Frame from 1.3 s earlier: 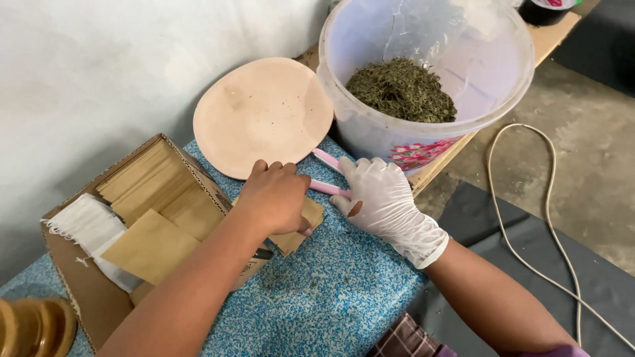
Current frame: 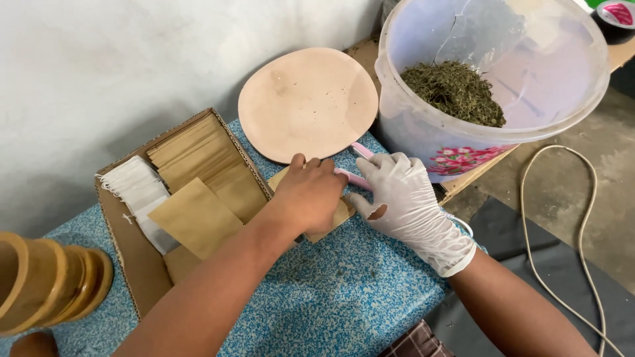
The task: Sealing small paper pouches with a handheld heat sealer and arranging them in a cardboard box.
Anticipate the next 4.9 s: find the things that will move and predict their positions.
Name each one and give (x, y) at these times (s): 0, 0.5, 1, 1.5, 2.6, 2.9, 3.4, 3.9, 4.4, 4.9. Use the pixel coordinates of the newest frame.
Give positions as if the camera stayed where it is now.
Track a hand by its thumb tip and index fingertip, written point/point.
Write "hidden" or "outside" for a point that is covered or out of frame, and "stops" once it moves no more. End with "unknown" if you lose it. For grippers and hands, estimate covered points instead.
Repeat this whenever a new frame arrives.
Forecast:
pink handheld heat sealer: (369, 177) (334, 200) stops
brown paper pouch: (196, 217) (196, 217) (194, 225) (197, 213) (205, 224) (217, 213) (222, 217) (214, 219) (214, 212) (210, 215)
left hand: (329, 206)/(338, 184) (301, 202)/(298, 162) (159, 244)/(119, 205) (172, 250)/(135, 207) (189, 229)/(180, 215) (190, 231)/(172, 211) (185, 235)/(174, 214) (194, 255)/(194, 252) (202, 265)/(212, 263) (198, 268)/(214, 256)
right hand: (348, 199)/(364, 175) (318, 184)/(323, 147) (199, 204)/(174, 170) (166, 208)/(146, 195) (213, 216)/(193, 202) (228, 198)/(217, 194) (229, 196)/(223, 190) (241, 218)/(239, 218) (247, 218)/(251, 220) (241, 210)/(242, 217)

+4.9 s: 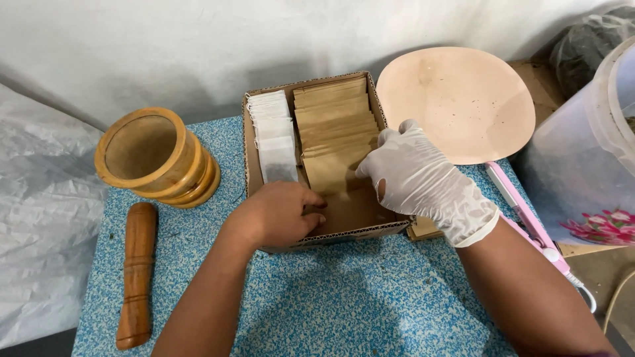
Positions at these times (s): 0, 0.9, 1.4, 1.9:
left hand: (321, 215)/(328, 210) (273, 152)/(267, 135) (265, 150)/(265, 141) (254, 138)/(249, 139)
right hand: (375, 180)/(370, 187) (323, 145)/(323, 136) (301, 144)/(303, 141) (292, 132)/(279, 113)

